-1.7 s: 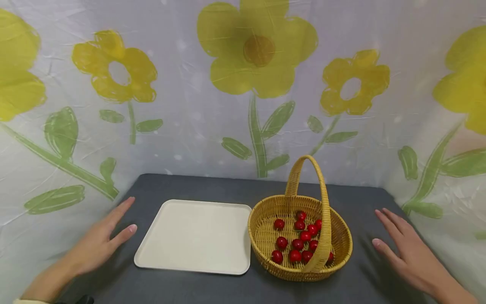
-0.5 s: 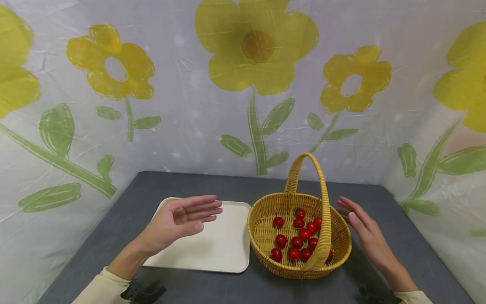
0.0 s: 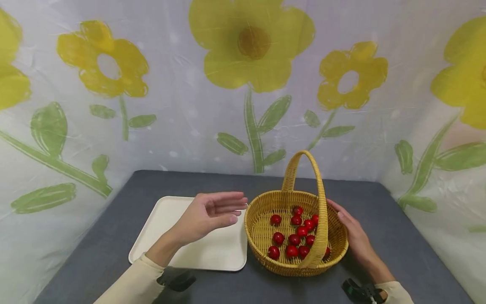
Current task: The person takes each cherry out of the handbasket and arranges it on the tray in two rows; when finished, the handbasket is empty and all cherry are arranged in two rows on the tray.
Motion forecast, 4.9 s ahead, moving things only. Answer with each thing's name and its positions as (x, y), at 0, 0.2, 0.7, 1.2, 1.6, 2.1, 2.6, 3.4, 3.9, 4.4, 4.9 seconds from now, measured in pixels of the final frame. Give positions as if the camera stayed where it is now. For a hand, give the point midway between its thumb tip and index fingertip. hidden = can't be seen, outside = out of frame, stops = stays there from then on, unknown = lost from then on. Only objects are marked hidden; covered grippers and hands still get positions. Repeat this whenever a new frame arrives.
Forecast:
red cherry: (279, 238) (279, 238) (279, 238) (279, 238) (279, 238) (281, 237) (263, 201) (216, 169) (234, 193) (243, 207) (243, 209)
left hand: (235, 206) (250, 207) (275, 223) (280, 230) (276, 237) (277, 235) (258, 201) (213, 170) (232, 193) (239, 205) (240, 206)

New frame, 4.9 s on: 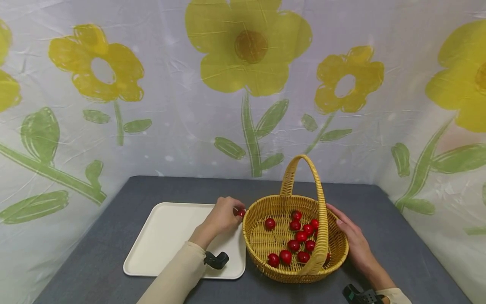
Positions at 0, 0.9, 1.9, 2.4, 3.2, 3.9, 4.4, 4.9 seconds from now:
red cherry: (273, 260) (273, 260) (274, 260) (268, 236) (256, 195) (218, 182) (220, 194) (227, 203)
left hand: (238, 211) (237, 195) (274, 253) (277, 247) (255, 194) (217, 182) (219, 194) (226, 204)

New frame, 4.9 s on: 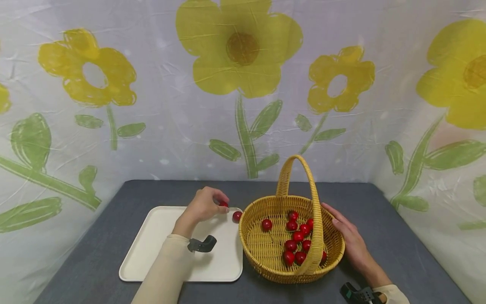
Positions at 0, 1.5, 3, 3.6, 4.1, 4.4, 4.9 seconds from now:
red cherry: (223, 205) (225, 215) stops
red cherry: (289, 258) (289, 258) (291, 256) (270, 239) (229, 231) (211, 226) (210, 220)
left hand: (222, 206) (240, 200) (287, 257) (269, 239) (228, 231) (209, 226) (208, 219)

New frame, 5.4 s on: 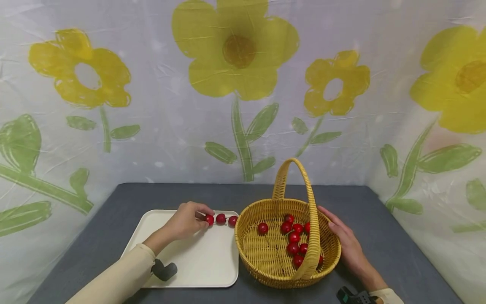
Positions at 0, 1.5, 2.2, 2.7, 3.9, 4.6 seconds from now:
red cherry: (263, 228) (263, 228) (263, 228) (264, 228) (260, 236) (196, 247)
left hand: (205, 220) (251, 216) (291, 217) (264, 223) (258, 237) (195, 245)

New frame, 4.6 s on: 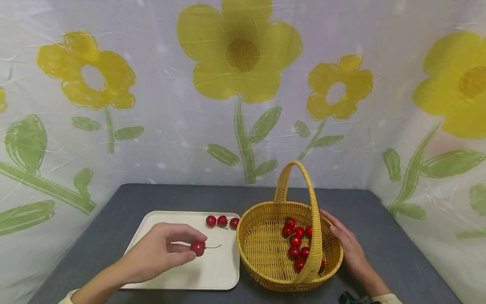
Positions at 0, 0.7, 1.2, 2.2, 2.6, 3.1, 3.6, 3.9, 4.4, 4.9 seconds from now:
red cherry: (197, 248) (197, 226) (199, 223) hidden hidden (200, 222) stops
red cherry: (300, 264) (300, 264) (300, 264) (300, 264) (300, 264) (300, 264) (300, 264) (301, 264) (302, 263) (304, 243)
left hand: (197, 247) (196, 225) (198, 223) (206, 210) (234, 212) (276, 231) (296, 259) (293, 265) (299, 264) (298, 239)

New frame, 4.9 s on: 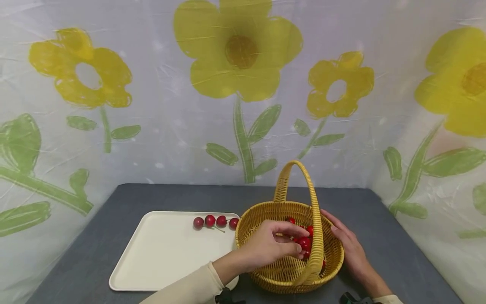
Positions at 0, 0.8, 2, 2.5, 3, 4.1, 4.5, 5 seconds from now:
red cherry: (305, 244) (265, 244) (188, 231) (189, 228) (188, 223) stops
left hand: (299, 240) (263, 240) (189, 231) (188, 228) (185, 220) (236, 211) (268, 216) (279, 238)

